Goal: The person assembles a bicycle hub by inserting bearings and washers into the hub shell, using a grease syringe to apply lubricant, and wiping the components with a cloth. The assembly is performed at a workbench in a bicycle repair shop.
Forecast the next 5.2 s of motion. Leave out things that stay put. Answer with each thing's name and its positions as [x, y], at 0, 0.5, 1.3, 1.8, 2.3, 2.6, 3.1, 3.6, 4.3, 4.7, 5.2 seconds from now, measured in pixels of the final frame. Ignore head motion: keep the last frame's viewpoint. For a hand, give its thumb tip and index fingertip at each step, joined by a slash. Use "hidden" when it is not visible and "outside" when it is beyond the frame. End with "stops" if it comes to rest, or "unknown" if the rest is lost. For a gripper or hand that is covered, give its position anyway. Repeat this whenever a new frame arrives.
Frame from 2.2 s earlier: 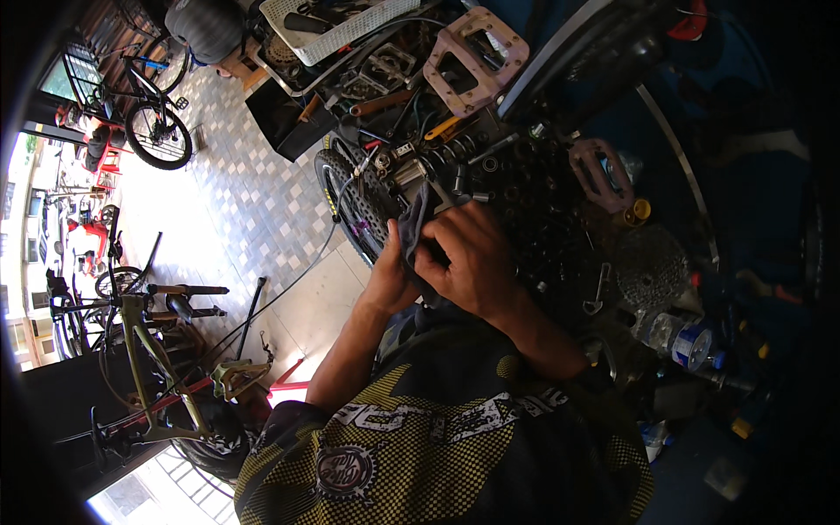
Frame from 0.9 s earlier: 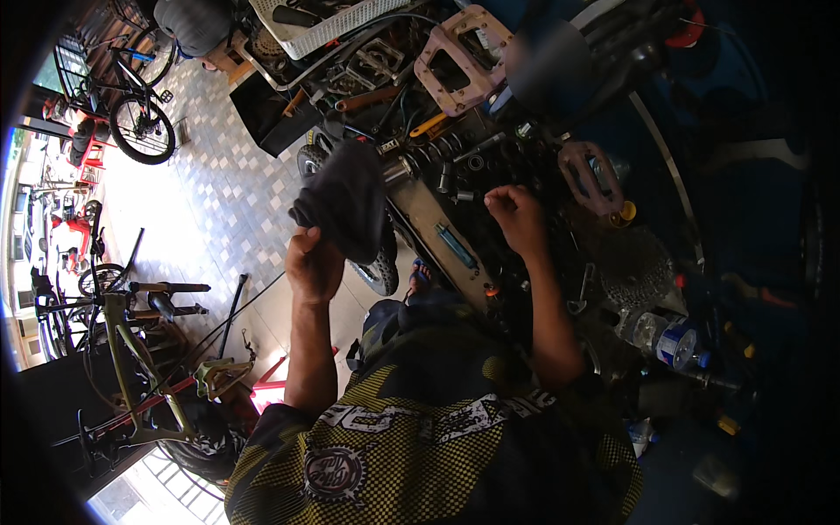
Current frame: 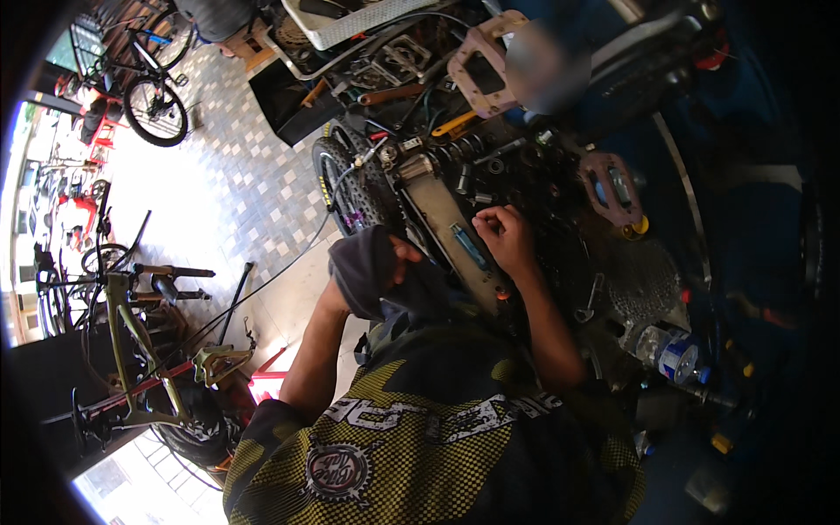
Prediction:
grey cloth: [374, 269] [367, 245] [318, 234] [350, 242] [381, 254] [381, 255] [384, 274] [386, 280] [357, 258] [354, 263] [343, 73]
left hand: [401, 247]/[410, 250] [398, 259]/[399, 245] [325, 230]/[311, 219] [361, 239]/[357, 229] [399, 242]/[396, 227] [395, 256]/[392, 238] [411, 264]/[411, 244] [419, 284]/[418, 268] [397, 270]/[403, 228] [378, 256]/[386, 224] [348, 84]/[353, 58]
right hand: [475, 222]/[481, 217] [383, 259]/[400, 251] [465, 219]/[470, 217] [485, 224]/[490, 215] [438, 245]/[442, 237] [420, 264]/[415, 236] [413, 269]/[416, 244] [415, 268]/[425, 254] [490, 216]/[499, 210] [501, 148]/[503, 140] [447, 205]/[450, 193]

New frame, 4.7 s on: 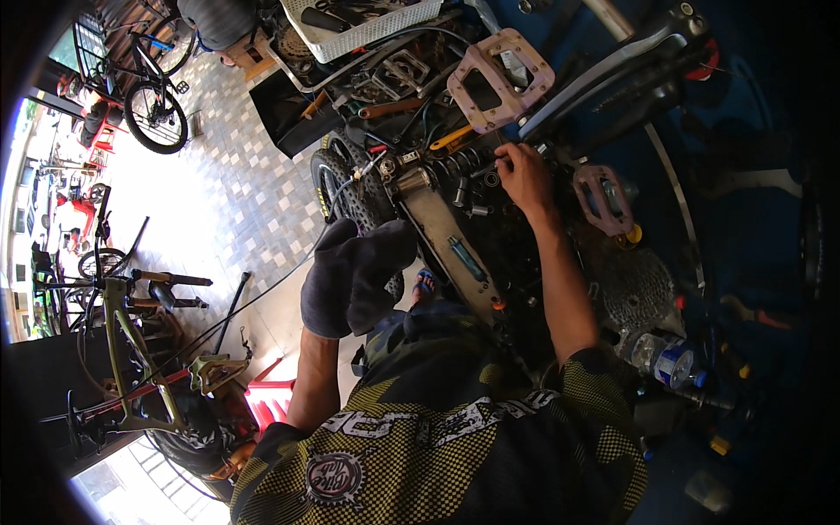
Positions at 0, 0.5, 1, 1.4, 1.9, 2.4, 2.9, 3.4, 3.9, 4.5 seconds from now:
grey cloth: [354, 273] [345, 87] [389, 94] stops
coil spring shock absorber: [449, 168] [449, 168] [413, 171] [410, 169] [390, 238] [412, 283] [417, 300] [415, 310] [421, 312] [424, 302]
teal grease syringe: [467, 259] [467, 259] [460, 249] [459, 242] [570, 266] [551, 244] [536, 251] [520, 258] [515, 262] [547, 250]
left hand: [376, 266]/[385, 236] [350, 99]/[356, 73] [452, 178]/[455, 151] [446, 176]/[452, 150] [399, 219]/[417, 182] [411, 240]/[450, 215] [424, 255]/[452, 240] [438, 264]/[451, 250] [445, 270]/[461, 242] [427, 261]/[453, 236]
right hand: [496, 162]/[499, 155] [444, 218]/[447, 206] [453, 256]/[458, 237] [453, 251]/[457, 226] [529, 256]/[532, 222] [662, 232]/[623, 193] [640, 234]/[605, 205] [635, 235]/[612, 226] [625, 251]/[606, 248] [658, 256]/[621, 230]

